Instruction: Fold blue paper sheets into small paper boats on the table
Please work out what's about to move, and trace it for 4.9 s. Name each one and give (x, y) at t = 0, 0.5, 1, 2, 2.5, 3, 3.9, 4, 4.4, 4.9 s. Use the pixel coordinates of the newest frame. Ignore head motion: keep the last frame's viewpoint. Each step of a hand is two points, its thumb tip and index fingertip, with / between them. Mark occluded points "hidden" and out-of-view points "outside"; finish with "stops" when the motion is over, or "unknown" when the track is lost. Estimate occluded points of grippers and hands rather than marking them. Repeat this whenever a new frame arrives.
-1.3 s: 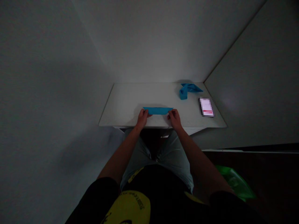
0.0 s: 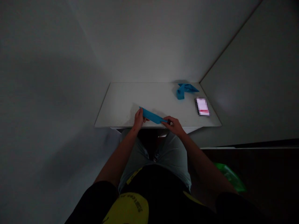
blue paper boat / sheet: (154, 116) (189, 96) stops
blue paper boat / sheet: (180, 93) (180, 93) (180, 93) (159, 111) (158, 113) (153, 115) (151, 115) (151, 115) (155, 111) (154, 110)
left hand: (142, 107)/(145, 113) (144, 108)/(148, 112) (148, 110)/(148, 113) (149, 110)/(147, 109) (152, 114)/(150, 107) (149, 113)/(151, 112) (146, 106)/(146, 110) (146, 105)/(145, 109) (157, 114)/(150, 106) (148, 109)/(151, 112)
right hand: (162, 122)/(161, 121) (193, 108)/(191, 107) (190, 103)/(193, 98) (156, 122)/(156, 120) (159, 114)/(158, 110) (155, 117)/(154, 112) (154, 118)/(152, 113) (154, 119)/(153, 112) (155, 118)/(156, 109) (155, 117)/(156, 108)

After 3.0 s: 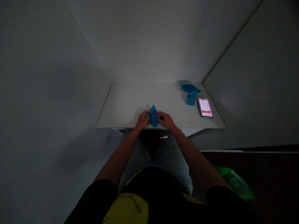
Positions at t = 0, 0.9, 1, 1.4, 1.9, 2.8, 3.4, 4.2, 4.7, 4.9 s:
blue paper boat / sheet: (154, 116) (151, 116) (152, 116) (155, 113) (154, 112) (162, 119) (156, 116) (150, 109) (155, 106) (158, 105)
left hand: (150, 114)/(152, 113) (147, 108)/(147, 111) (146, 106)/(146, 110) (157, 115)/(150, 107) (149, 110)/(151, 113) (159, 116)/(159, 119) (144, 109)/(144, 114) (139, 104)/(137, 107) unknown
right hand: (156, 118)/(155, 114) (154, 120)/(153, 114) (155, 120)/(153, 114) (156, 119)/(156, 110) (155, 119)/(157, 110) (162, 110)/(163, 112) (172, 107)/(171, 113) (165, 110)/(168, 109) (159, 114)/(160, 106) (162, 113)/(160, 111)

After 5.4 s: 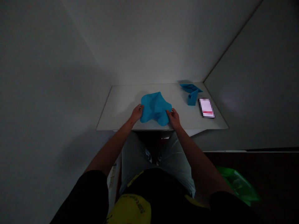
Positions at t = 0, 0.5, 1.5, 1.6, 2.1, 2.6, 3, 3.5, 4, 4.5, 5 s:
blue paper boat / sheet: (192, 98) (192, 98) (192, 98) (192, 98) (192, 98) (192, 98) (192, 98) (192, 98) (192, 99) (156, 112) (157, 116)
blue paper boat / sheet: (156, 109) (148, 109) (144, 120) (143, 118) (140, 112) (140, 112) (140, 111) (122, 108) (120, 109) stops
left hand: (144, 105)/(144, 109) (131, 99)/(131, 101) (147, 119)/(149, 113) (144, 115)/(145, 109) (137, 104)/(130, 97) (142, 108)/(138, 101) (142, 110)/(136, 104) (128, 115)/(126, 106) (148, 116)/(146, 109) (150, 113)/(150, 110) (151, 117)/(153, 113)
right hand: (167, 111)/(167, 111) (163, 113)/(165, 115) (143, 113)/(143, 109) (143, 111)/(145, 106) (141, 107)/(145, 99) (142, 107)/(146, 99) (143, 106)/(146, 99) (161, 107)/(160, 102) (185, 108)/(181, 105) (157, 124)/(152, 116) (159, 116)/(159, 111)

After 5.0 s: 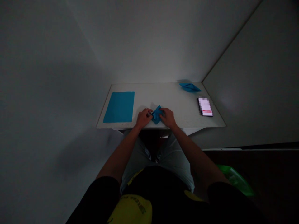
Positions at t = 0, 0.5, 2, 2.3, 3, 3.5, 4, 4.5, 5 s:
blue paper boat / sheet: (157, 114) (154, 116) (156, 114) (156, 111) (165, 116) (155, 113) (151, 107) (150, 105) (155, 114)
left hand: (151, 116)/(153, 112) (149, 114)/(150, 111) (154, 110)/(152, 108) (150, 108)/(150, 109) (160, 113)/(160, 112) (146, 105)/(146, 106) (136, 100)/(136, 100) (139, 91)/(137, 87) (158, 117)/(155, 107)
right hand: (159, 115)/(159, 110) (158, 117)/(157, 115) (157, 117)/(156, 111) (159, 116)/(158, 110) (165, 108)/(164, 112) (170, 107)/(169, 114) (169, 108)/(169, 113) (170, 108)/(170, 113) (164, 110)/(163, 107)

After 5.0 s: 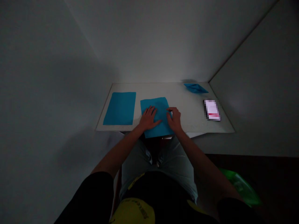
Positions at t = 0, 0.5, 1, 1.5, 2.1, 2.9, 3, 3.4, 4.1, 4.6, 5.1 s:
blue paper boat / sheet: (157, 116) (158, 114) (159, 114) (160, 116) (144, 109) (121, 109) stops
blue paper boat / sheet: (196, 88) (196, 88) (196, 88) (196, 88) (196, 88) (196, 88) (196, 88) (196, 88) (182, 95) (165, 105) (163, 112)
left hand: (160, 120)/(157, 108) (160, 117)/(158, 106) (152, 113)/(145, 106) (155, 111)/(147, 106) (132, 104)/(132, 103) (131, 111)/(126, 105) (131, 112)/(126, 106) (136, 115)/(134, 110) (142, 118)/(138, 112) (155, 108)/(151, 101) (158, 121)/(157, 111)
right hand: (167, 112)/(166, 110) (157, 108)/(159, 102) (157, 109)/(162, 101) (159, 110)/(164, 102) (178, 105)/(174, 101) (168, 106)/(167, 104) (168, 107)/(167, 104) (185, 96)/(187, 94) (173, 105)/(173, 101) (165, 115)/(163, 113) (165, 112)/(166, 114)

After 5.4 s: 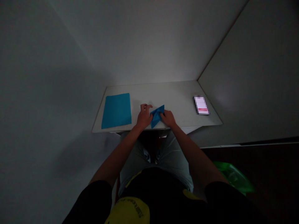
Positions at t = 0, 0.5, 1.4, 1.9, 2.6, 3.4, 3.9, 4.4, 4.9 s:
blue paper boat / sheet: (157, 116) (155, 116) (154, 118) (154, 115) (155, 114) (161, 117) (155, 115) (151, 109) (156, 108)
left hand: (151, 114)/(152, 107) (157, 111)/(156, 109) (154, 110)/(154, 109) (152, 104)/(151, 106) (149, 106)/(149, 108) (158, 113)/(157, 112) (146, 106)/(145, 107) (137, 101)/(135, 101) (146, 113)/(145, 113)
right hand: (159, 113)/(159, 115) (158, 116)/(157, 116) (158, 116)/(160, 118) (159, 113)/(160, 115) (160, 111)/(162, 112) (161, 110)/(162, 112) (168, 107)/(168, 111) (170, 107)/(170, 111) (174, 105)/(173, 109)

